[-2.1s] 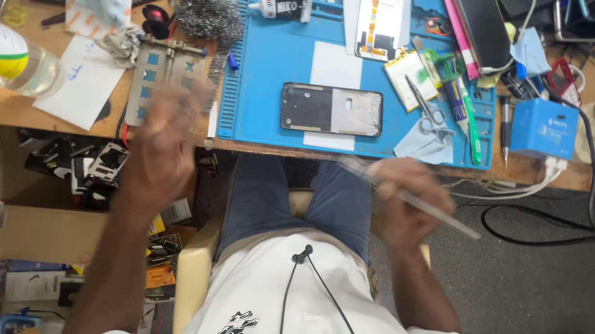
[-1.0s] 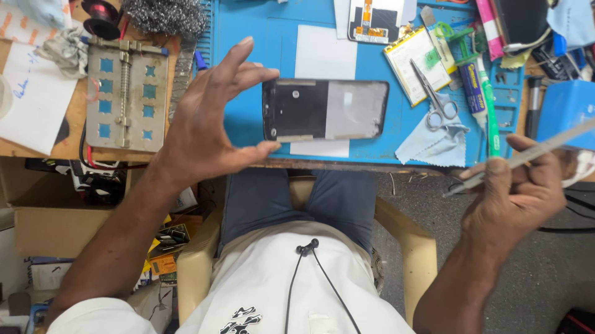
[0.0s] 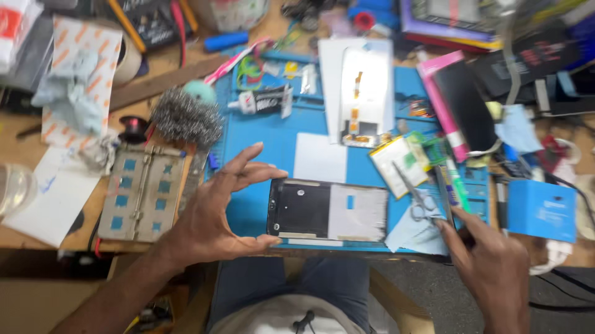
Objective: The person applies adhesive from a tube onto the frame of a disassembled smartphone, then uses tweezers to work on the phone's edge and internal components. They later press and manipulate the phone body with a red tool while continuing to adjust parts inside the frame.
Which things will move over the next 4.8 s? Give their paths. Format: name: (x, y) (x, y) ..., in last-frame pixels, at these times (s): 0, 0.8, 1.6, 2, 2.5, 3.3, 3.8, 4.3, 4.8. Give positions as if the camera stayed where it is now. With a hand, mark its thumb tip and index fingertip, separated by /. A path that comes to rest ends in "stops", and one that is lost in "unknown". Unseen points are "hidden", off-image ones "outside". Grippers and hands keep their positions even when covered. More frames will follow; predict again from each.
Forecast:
black smartphone frame: (328, 211) (334, 180) (299, 101) (313, 92) (322, 130) (325, 137) (319, 105) (328, 104) (343, 108)
replacement phone screen with printed black film: (365, 97) (367, 62) (445, 159) (382, 118) (396, 121) (431, 97) (373, 129) (369, 135) (367, 123)
left hand: (278, 241)/(261, 142) (290, 191)/(289, 114) (254, 44)/(279, 15) (269, 41)/(297, 9) (287, 66)/(338, 42) (302, 76)/(344, 45) (272, 57)/(294, 18) (281, 60)/(294, 18) (306, 66)/(311, 22)
right hand: (441, 225)/(456, 207) (356, 84)/(399, 39) (482, 174)/(458, 124) (363, 146)/(415, 82) (424, 127)/(390, 98) (434, 114)/(432, 71) (368, 152)/(398, 88) (363, 157)/(399, 87) (363, 147)/(393, 76)

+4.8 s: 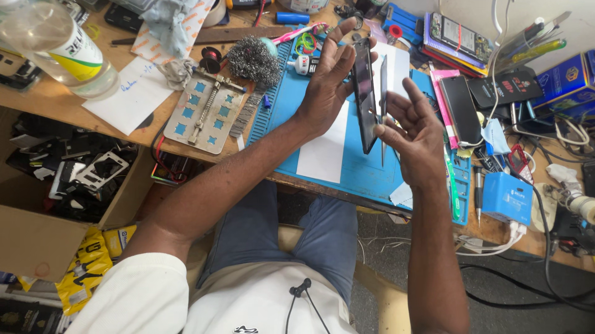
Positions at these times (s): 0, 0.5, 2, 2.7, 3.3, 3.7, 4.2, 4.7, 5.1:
replacement phone screen with printed black film: (383, 109) (385, 82) (372, 103) (388, 100) (371, 127) (368, 134) (363, 112) (371, 97) (420, 89)
left hand: (347, 52)/(352, 24) (353, 62)/(364, 37) (364, 65)/(363, 35) (372, 87)/(377, 60) (367, 95)/(372, 81) (374, 98)/(375, 89) (360, 67)/(360, 62) (341, 137)/(343, 128) (314, 104)/(326, 83)
right hand: (376, 129)/(406, 81) (371, 120)/(406, 69) (364, 126)/(378, 89) (361, 123)/(403, 91) (394, 109)/(403, 94) (397, 109)/(404, 98) (362, 150)/(370, 127) (367, 143)/(376, 117) (413, 138)/(424, 104)

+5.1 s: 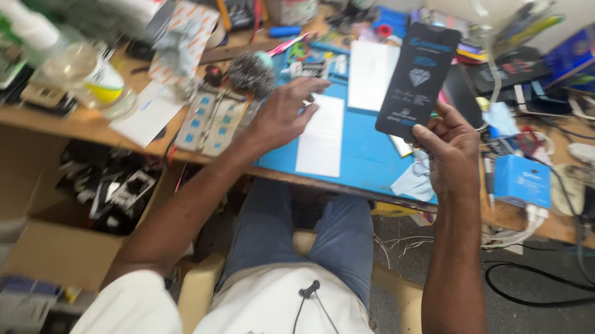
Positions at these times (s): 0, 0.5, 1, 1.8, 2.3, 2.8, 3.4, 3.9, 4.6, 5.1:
black smartphone frame: hidden hidden hidden hidden (389, 116) (338, 140) (338, 143) (335, 141) (331, 134) (331, 135)
replacement phone screen with printed black film: (417, 82) (489, 115) (450, 127) (501, 167) (392, 117) hidden hidden hidden hidden hidden
white backing sheet: (369, 76) (366, 58) (363, 61) (377, 63) (333, 139) hidden hidden hidden hidden hidden
left hand: (316, 109)/(325, 88) (357, 89)/(362, 91) (319, 134)/(325, 98) (355, 76)/(364, 59) (296, 131)/(295, 110) (303, 144)/(310, 120) (311, 149)/(317, 128) (304, 161)/(309, 124) (307, 154)/(314, 127) (309, 159)/(318, 129)
right hand: (416, 130)/(425, 96) (469, 162)/(489, 133) (440, 177)/(456, 143) (480, 215)/(505, 184) (403, 153)/(401, 128) (362, 171)/(342, 155) (352, 171)/(361, 130) (363, 188)/(376, 144) (333, 143)/(330, 134) (337, 147)/(333, 140)

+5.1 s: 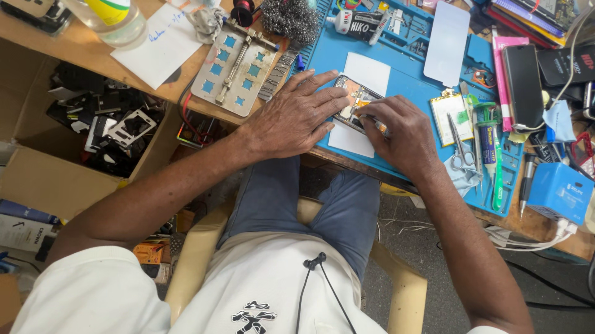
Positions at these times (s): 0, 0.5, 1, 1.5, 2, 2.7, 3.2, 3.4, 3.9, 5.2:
black smartphone frame: (361, 106) (360, 108) (360, 108) (361, 108) (362, 107) (367, 117) (365, 117) (372, 118) stops
white phone battery with yellow edges: (452, 119) (452, 119) (452, 119) (452, 119) (452, 119) (452, 119) (437, 113) (442, 113) (459, 113) (459, 113)
left hand: (332, 128)/(348, 96) (327, 128)/(349, 104) (326, 129)/(346, 104) (327, 128)/(348, 99) (328, 127)/(348, 100) (325, 137)/(340, 112) (319, 134)/(332, 103) (323, 129)/(335, 98) (326, 128)/(338, 104) (349, 151)/(368, 123)
right hand: (365, 120)/(363, 112) (368, 127)/(358, 113) (368, 128)/(355, 115) (369, 128)/(354, 115) (372, 129)/(356, 115) (433, 122)/(432, 102) (419, 133)/(451, 107) (424, 128)/(459, 90) (387, 141)/(381, 117) (399, 150)/(398, 130)

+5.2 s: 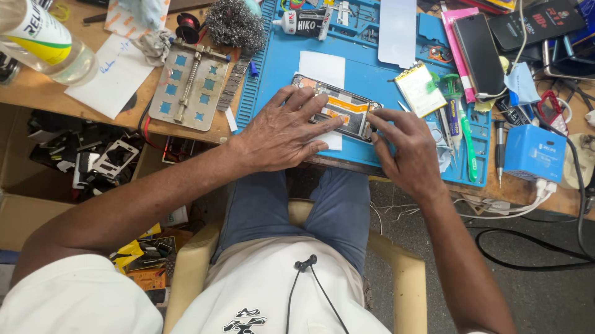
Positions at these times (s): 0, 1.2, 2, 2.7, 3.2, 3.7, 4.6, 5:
red adhesive tape roll: hidden outside (288, 77) (330, 167) (322, 164) (314, 171) (321, 157) (303, 133)
left hand: (326, 146)/(339, 115) outside unknown
right hand: (375, 137)/(370, 117) (384, 131)/(399, 110) (390, 142)/(406, 121) (361, 177)/(341, 176) (347, 174)/(354, 160) (341, 179)/(345, 170) (362, 143)/(361, 142) (359, 120)/(363, 122)

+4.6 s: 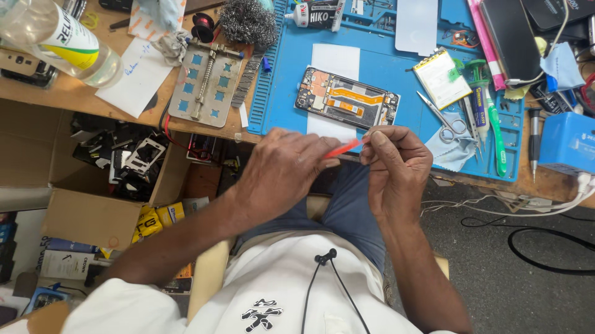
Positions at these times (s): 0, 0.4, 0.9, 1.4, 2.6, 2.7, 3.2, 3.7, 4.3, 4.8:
red adhesive tape roll: (337, 151) (318, 127) (299, 102) (300, 103) (302, 103) (302, 102) (302, 103) (301, 103) (301, 104) (292, 101)
left hand: (334, 161)/(334, 141) (330, 103)/(340, 100) (327, 100)/(325, 94) (330, 101)/(326, 95) (330, 100)/(332, 92) (329, 100)/(331, 94) (329, 98)/(335, 100) (330, 99)/(332, 97) (326, 97)/(329, 104) (318, 96)/(317, 97)
right hand: (379, 135)/(377, 135) (377, 113)/(381, 115) (369, 122)/(374, 120) (368, 124)/(374, 123) (373, 123)/(375, 116) (374, 123)/(376, 117) (379, 118)/(388, 124) (385, 122)/(390, 112) (387, 126)/(353, 114) (372, 120)/(338, 100)

